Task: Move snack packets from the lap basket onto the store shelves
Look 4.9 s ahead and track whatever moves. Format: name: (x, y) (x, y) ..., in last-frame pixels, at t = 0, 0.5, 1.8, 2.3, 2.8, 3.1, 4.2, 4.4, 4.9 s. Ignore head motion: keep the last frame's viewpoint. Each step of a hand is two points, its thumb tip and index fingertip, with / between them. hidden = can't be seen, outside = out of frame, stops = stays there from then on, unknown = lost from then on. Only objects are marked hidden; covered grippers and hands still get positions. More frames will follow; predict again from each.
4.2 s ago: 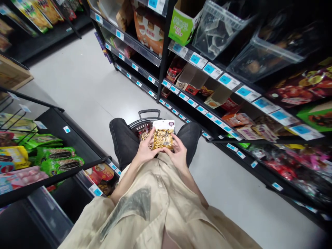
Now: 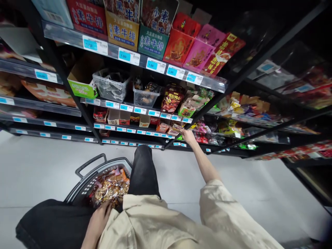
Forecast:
right hand: (183, 134)/(180, 131) (185, 128)/(180, 124) (180, 130)/(179, 129) (176, 126)/(179, 128) (165, 139)/(165, 135) (145, 162)/(143, 160) (127, 172)/(126, 169) (111, 180)/(111, 179) (112, 177)/(111, 180)

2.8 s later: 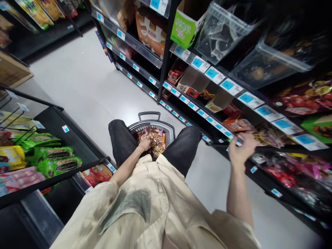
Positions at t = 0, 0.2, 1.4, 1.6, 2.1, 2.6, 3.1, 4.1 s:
right hand: (235, 138)/(238, 134) (193, 144)/(191, 141) (170, 139)/(170, 135) (156, 135)/(156, 135) (157, 134)/(156, 135) (158, 132)/(155, 133) (156, 134)/(156, 132) (160, 132)/(158, 132)

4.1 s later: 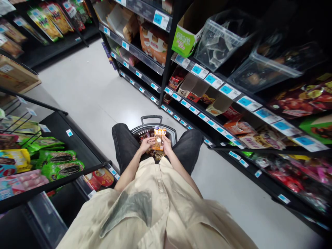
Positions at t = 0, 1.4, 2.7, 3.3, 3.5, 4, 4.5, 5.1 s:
orange snack packet: (159, 138) (159, 140) (159, 138) (158, 137) (158, 137) (160, 139) (166, 143) (263, 134)
right hand: (162, 135)/(160, 135) (160, 135)/(157, 136) (161, 134)/(156, 135) (162, 136)/(162, 135) (161, 136)/(161, 136) (162, 142)/(162, 135) (171, 146)/(170, 142) (270, 141)/(268, 125)

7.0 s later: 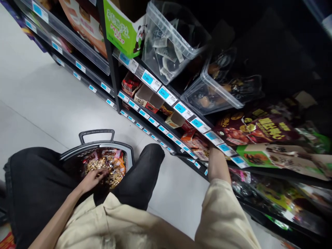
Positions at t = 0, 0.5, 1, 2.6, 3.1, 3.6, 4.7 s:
clear nut snack packet with pink and white top: hidden hidden hidden hidden (98, 175) (99, 169) (102, 170)
left hand: (108, 173)/(109, 173) (108, 174)/(109, 174) (101, 168)/(104, 167) (99, 168)/(104, 159) (93, 179)/(94, 181) (96, 172)/(100, 166) (94, 169)/(95, 174)

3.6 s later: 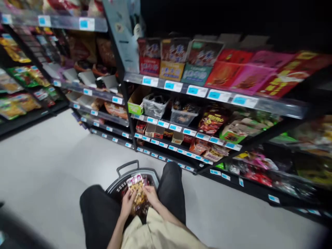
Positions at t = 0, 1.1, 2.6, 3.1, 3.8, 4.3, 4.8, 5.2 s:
left hand: (136, 191)/(137, 189) (134, 190)/(134, 198) (136, 194)/(136, 192) (140, 195)/(136, 189) (136, 192)/(138, 190) (139, 194)/(139, 194) (140, 195)/(139, 191) (140, 194)/(138, 192)

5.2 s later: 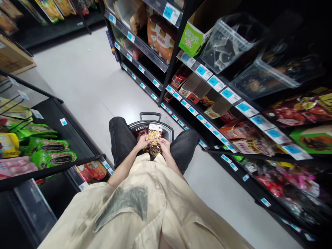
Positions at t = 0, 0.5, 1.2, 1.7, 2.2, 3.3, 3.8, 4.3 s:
clear nut snack packet with pink and white top: (154, 135) (153, 134) (153, 136) (154, 134) (155, 134) (156, 138) (156, 142) (160, 143)
left hand: (155, 141)/(153, 138) (153, 140)/(148, 134) (152, 139)/(153, 136) (151, 136)/(153, 134) (151, 136)/(153, 135) (154, 142)/(154, 138) stops
right hand: (157, 139)/(159, 139) (155, 139)/(157, 139) (153, 140)/(153, 139) (156, 139)/(158, 138) (157, 139)/(158, 138) (159, 137)/(165, 133) (160, 145)/(160, 146) (172, 146)/(164, 142)

